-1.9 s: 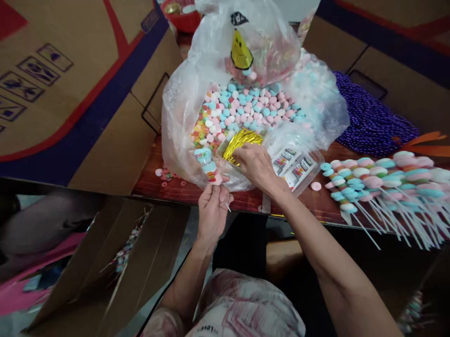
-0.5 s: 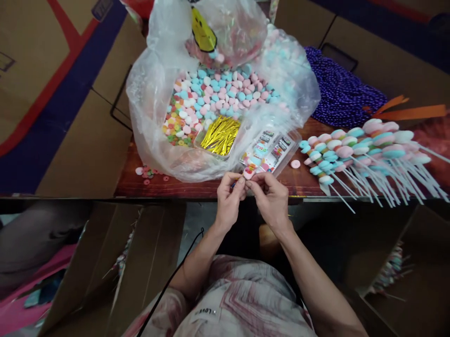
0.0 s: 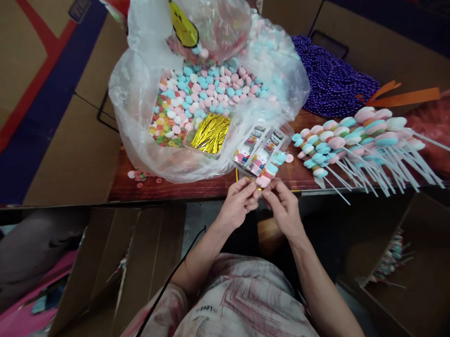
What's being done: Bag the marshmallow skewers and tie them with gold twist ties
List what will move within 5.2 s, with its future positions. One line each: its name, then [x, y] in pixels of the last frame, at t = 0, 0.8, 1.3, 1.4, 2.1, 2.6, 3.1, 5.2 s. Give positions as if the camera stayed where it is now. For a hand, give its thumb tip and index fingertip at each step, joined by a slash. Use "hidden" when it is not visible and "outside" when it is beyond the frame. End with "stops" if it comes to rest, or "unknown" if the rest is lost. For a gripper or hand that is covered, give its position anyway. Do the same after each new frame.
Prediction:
bagged marshmallow skewer: [271, 168] [283, 177] [305, 179] [304, 184] [342, 216] [398, 255] hidden hidden
gold twist tie: [259, 190] [277, 202] [295, 211] [299, 213] [340, 253] hidden hidden hidden
clear printed candy bag: hidden hidden hidden hidden hidden [271, 149] [270, 161] [328, 231]
left hand: [262, 183]/[257, 188] [280, 196]/[273, 196] [304, 202]/[295, 200] [304, 195]/[304, 204] [352, 245]/[351, 255] [263, 157]/[271, 149] [265, 155]/[264, 153] [329, 233]/[325, 232]
right hand: [265, 190]/[266, 195] [282, 199]/[280, 203] [300, 207]/[292, 207] [306, 208]/[300, 211] [343, 253]/[333, 246] [375, 249]/[363, 242] [288, 205]/[279, 202] unknown

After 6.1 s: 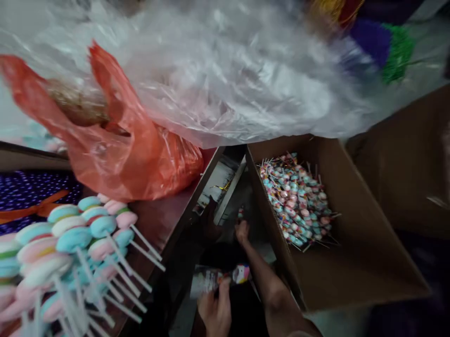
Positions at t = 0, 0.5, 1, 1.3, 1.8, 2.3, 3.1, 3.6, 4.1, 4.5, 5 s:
bagged marshmallow skewer: [240, 215] [289, 235] hidden hidden hidden hidden hidden hidden hidden hidden hidden
clear printed candy bag: [219, 279] [200, 319] outside outside outside outside outside outside outside outside outside
left hand: [224, 277]/[223, 279] [201, 315]/[206, 316] outside unknown
right hand: [232, 215]/[236, 212] [289, 284]/[277, 269] outside outside outside unknown

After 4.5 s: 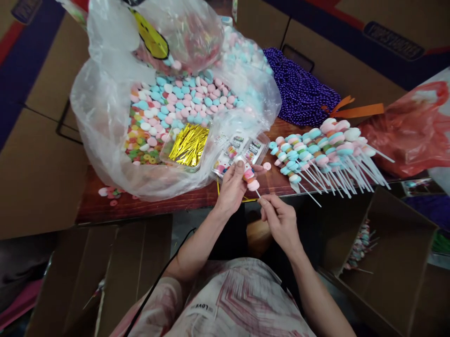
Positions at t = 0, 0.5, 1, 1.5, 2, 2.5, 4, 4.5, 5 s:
clear printed candy bag: [241, 163] [243, 162] [240, 165] [242, 166] [239, 157] [221, 177] [180, 163] [196, 165] [223, 157]
pink and white marshmallow skewer: [248, 175] [248, 172] [244, 174] [242, 167] [240, 159] [222, 179] [181, 167] [196, 168] [223, 159]
gold twist tie: [218, 190] [218, 190] [218, 190] [218, 190] [218, 190] [218, 190] hidden [206, 184] [208, 178]
left hand: [245, 156]/[250, 165] [251, 162]/[258, 170] [245, 157]/[250, 165] [250, 162]/[256, 172] [250, 169]/[259, 175] [229, 197]/[240, 193] [185, 179]/[188, 182] [195, 182]/[190, 181] [218, 182]/[220, 181]
right hand: [261, 200]/[257, 205] [261, 194]/[255, 201] [258, 199]/[253, 205] [255, 194]/[250, 197] [251, 191]/[247, 203] [234, 200]/[234, 219] [214, 186]/[214, 188] [208, 187]/[205, 190] [221, 180]/[220, 180]

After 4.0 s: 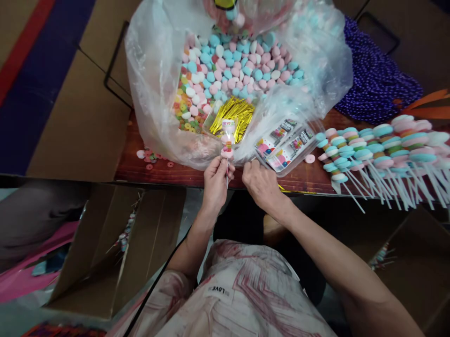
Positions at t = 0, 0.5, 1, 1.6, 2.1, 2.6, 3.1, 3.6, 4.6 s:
clear printed candy bag: [228, 139] [246, 144] [283, 140] [306, 154] [327, 167] [322, 162] [342, 196] [370, 230] hidden
pink and white marshmallow skewer: [228, 143] [245, 147] [282, 142] [304, 157] [325, 169] [319, 166] [341, 197] [367, 232] hidden
gold twist tie: hidden [250, 167] [259, 160] [289, 182] [302, 191] [316, 197] [360, 213] [348, 246] hidden
left hand: [231, 157]/[231, 161] [242, 162]/[235, 160] [271, 167]/[269, 166] [293, 175]/[284, 179] [307, 184]/[300, 180] [322, 188]/[303, 185] [333, 194]/[321, 216] [346, 213]/[342, 213] [328, 179]/[315, 179]
right hand: [253, 171]/[249, 173] [254, 170]/[250, 172] [275, 165]/[274, 164] [295, 180]/[293, 185] [306, 185]/[308, 189] [309, 194]/[299, 188] [342, 212]/[339, 213] [350, 248]/[345, 247] [322, 184]/[316, 184]

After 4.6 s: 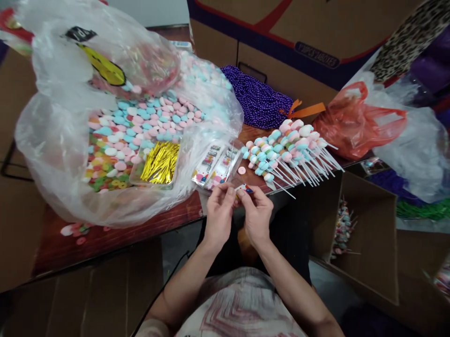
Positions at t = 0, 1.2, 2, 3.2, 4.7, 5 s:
clear printed candy bag: [238, 190] [245, 182] [225, 165] [216, 175] [221, 174] [223, 173]
pink and blue marshmallow skewer: hidden hidden [263, 160] [245, 183] [232, 184] [230, 182]
left hand: [234, 187]/[234, 188] [238, 171]/[229, 174] [209, 155]/[210, 160] [211, 160]/[210, 164] [226, 171]/[230, 176] [236, 178]/[238, 181]
right hand: [239, 190]/[238, 191] [267, 182]/[274, 202] [293, 183]/[289, 184] [267, 201]/[263, 202] [248, 203]/[243, 205] [244, 200]/[239, 202]

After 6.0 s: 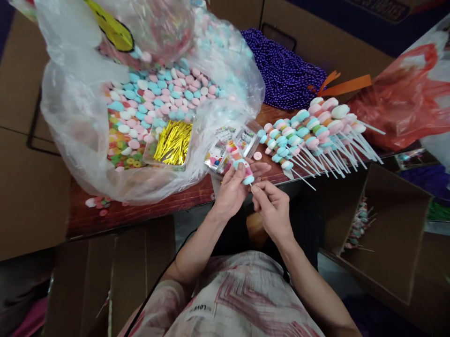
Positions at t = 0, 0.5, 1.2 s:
right hand: [253, 187]/[251, 196] [259, 185]/[254, 184] [256, 188]/[246, 180]

